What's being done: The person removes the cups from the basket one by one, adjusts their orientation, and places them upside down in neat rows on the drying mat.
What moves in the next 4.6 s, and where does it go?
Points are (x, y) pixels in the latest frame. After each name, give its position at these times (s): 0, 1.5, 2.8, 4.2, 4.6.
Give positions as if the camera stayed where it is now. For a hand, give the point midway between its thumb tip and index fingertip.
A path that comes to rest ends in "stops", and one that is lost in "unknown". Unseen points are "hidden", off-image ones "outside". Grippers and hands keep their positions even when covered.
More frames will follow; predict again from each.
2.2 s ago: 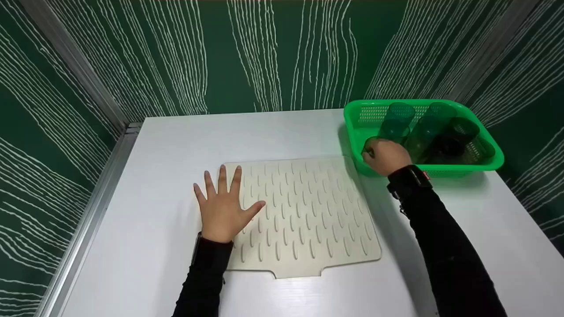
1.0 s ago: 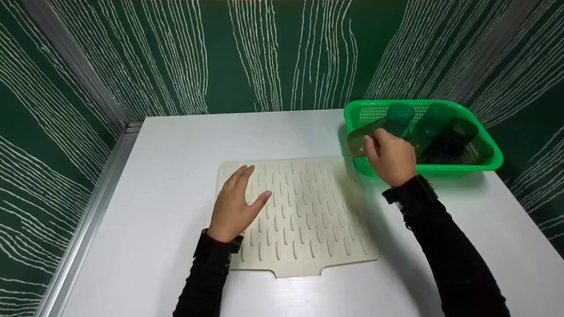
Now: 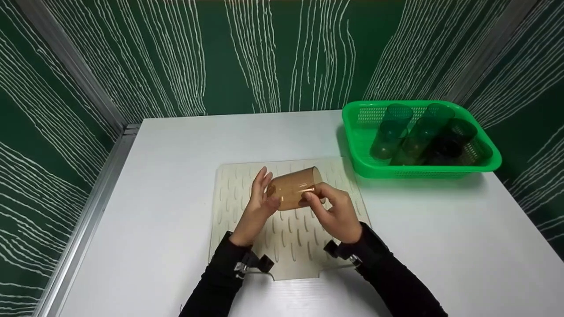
amber translucent cup: (293, 188) (266, 185) (232, 173) hidden hidden
left hand: (283, 177) (272, 172) (257, 160) (261, 149) (272, 161)
right hand: (317, 195) (338, 188) (346, 185) unknown

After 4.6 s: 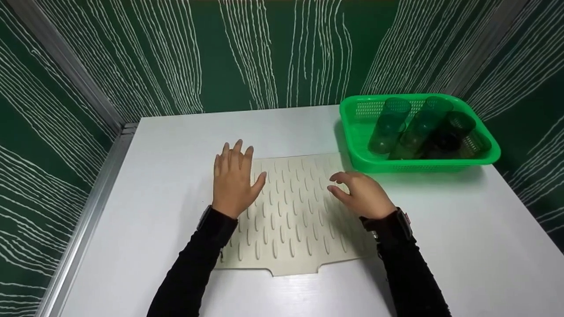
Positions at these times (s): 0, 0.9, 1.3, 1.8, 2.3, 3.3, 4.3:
amber translucent cup: (405, 146) (405, 146) (405, 146) (406, 147) (406, 147) (400, 142) (334, 158)
left hand: (268, 158) (281, 188) (283, 190) (287, 192) (287, 192) (283, 192) (291, 184)
right hand: (340, 183) (338, 177) (355, 159) (396, 139) (407, 149) (413, 138) (348, 168)

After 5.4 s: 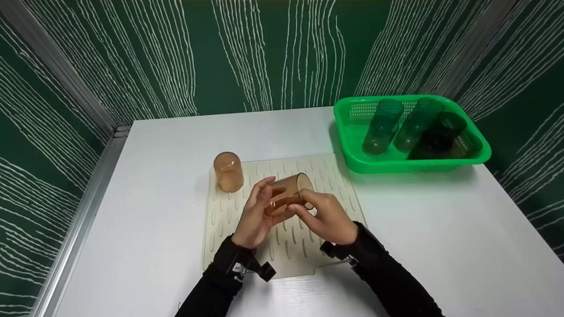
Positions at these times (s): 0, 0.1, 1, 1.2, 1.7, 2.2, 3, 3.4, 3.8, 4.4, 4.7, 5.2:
amber translucent cup: (289, 194) (289, 194) (280, 184) (278, 176) (286, 158) (283, 167) stops
left hand: (283, 180) (284, 181) (280, 171) (283, 163) (300, 144) (305, 158) (310, 160) (310, 157) (310, 156) (304, 163) (298, 177) (285, 189)
right hand: (302, 206) (302, 206) (320, 193) (329, 186) (338, 187) (338, 187) (336, 189) (334, 190) (333, 190) (334, 190) (334, 190) (336, 183)

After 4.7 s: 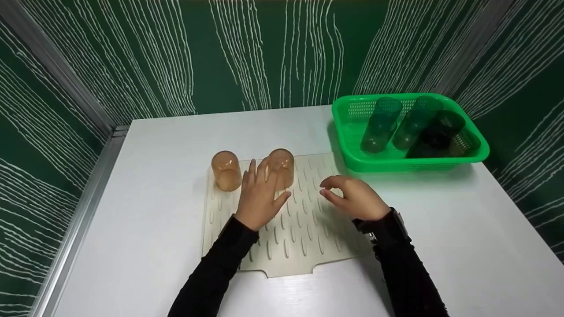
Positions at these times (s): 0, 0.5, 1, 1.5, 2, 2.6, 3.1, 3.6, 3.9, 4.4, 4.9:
pink translucent cup: (376, 136) (376, 136) (376, 136) (376, 137) (375, 138) (374, 137) (379, 139) (369, 133) (356, 134) (335, 161) (313, 176)
left hand: (296, 176) (283, 188) (279, 190) (278, 189) (280, 192) (280, 193) (283, 195) (284, 194) (283, 194) (285, 192) (295, 184)
right hand: (332, 189) (334, 182) (347, 162) (369, 125) (378, 128) (387, 141) (390, 144) (381, 132) (374, 137) (357, 166) (336, 184)

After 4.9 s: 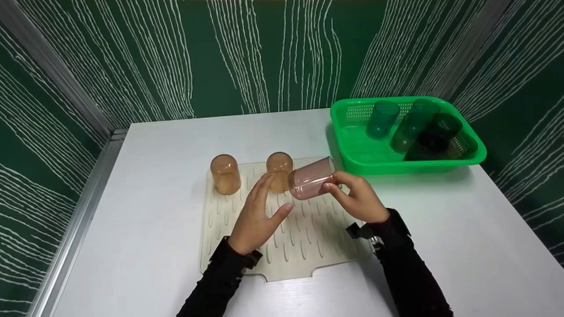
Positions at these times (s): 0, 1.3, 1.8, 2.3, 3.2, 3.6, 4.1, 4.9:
pink translucent cup: (312, 179) (300, 189) (303, 173) (318, 171) (329, 163) stops
left hand: (294, 186) (301, 175) (309, 159) (335, 161) (348, 156) (348, 155) (348, 154) (334, 178)
right hand: (335, 186) (329, 198) (357, 179) (369, 179) (367, 178) (365, 179) (365, 180) (358, 183)

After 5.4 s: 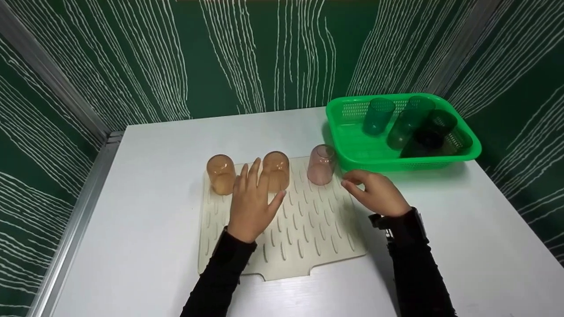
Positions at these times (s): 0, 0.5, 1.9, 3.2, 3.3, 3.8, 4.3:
dark smoky cup: (420, 145) (420, 145) (419, 146) (416, 145) (414, 144) (401, 125) (354, 136)
left hand: (288, 177) (269, 188) (271, 194) stops
right hand: (353, 181) (356, 176) (421, 137) (424, 146) (424, 143) (413, 124) (372, 139)

